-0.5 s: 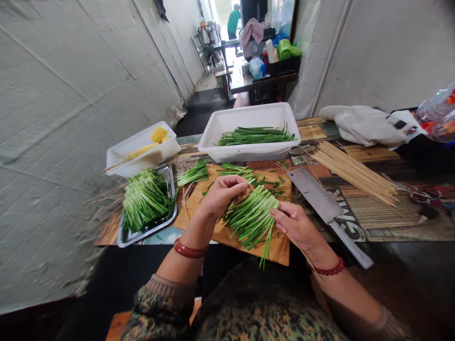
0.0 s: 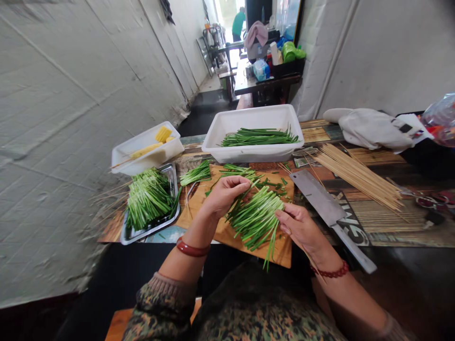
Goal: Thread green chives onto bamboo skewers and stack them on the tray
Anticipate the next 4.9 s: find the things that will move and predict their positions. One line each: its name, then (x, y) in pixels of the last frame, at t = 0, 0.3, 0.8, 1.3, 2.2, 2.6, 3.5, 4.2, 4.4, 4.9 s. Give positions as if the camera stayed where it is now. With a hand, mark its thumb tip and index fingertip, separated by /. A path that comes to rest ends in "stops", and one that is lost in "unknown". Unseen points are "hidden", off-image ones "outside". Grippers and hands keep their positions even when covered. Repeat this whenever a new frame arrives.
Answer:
bamboo skewer of green chives: (258, 217) (258, 217) (258, 217) (257, 218) (252, 216) (250, 212) (255, 204) (251, 212) (254, 209) (254, 209)
left hand: (253, 185)/(251, 189) (254, 186)/(251, 187) (255, 187)/(251, 189) (255, 188)/(252, 191) (253, 192)/(251, 194) (256, 198)/(254, 202) (269, 226)/(253, 180) (248, 222)/(251, 194) (248, 222)/(251, 195) (263, 221)/(260, 198)
right hand: (273, 212)/(273, 221) (272, 212)/(274, 221) (272, 212)/(273, 222) (271, 214)/(271, 222) (268, 215)/(265, 218) (265, 205)/(263, 211) (265, 206)/(268, 213) (263, 218)/(261, 208) (284, 222)/(279, 208) (327, 232)/(325, 214)

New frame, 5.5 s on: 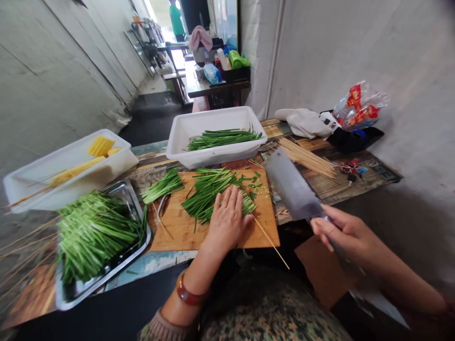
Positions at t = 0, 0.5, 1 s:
steel cleaver: (304, 202) (271, 212) (266, 208)
right hand: (312, 220)/(305, 220) (283, 228)/(283, 236) (279, 223)/(269, 222)

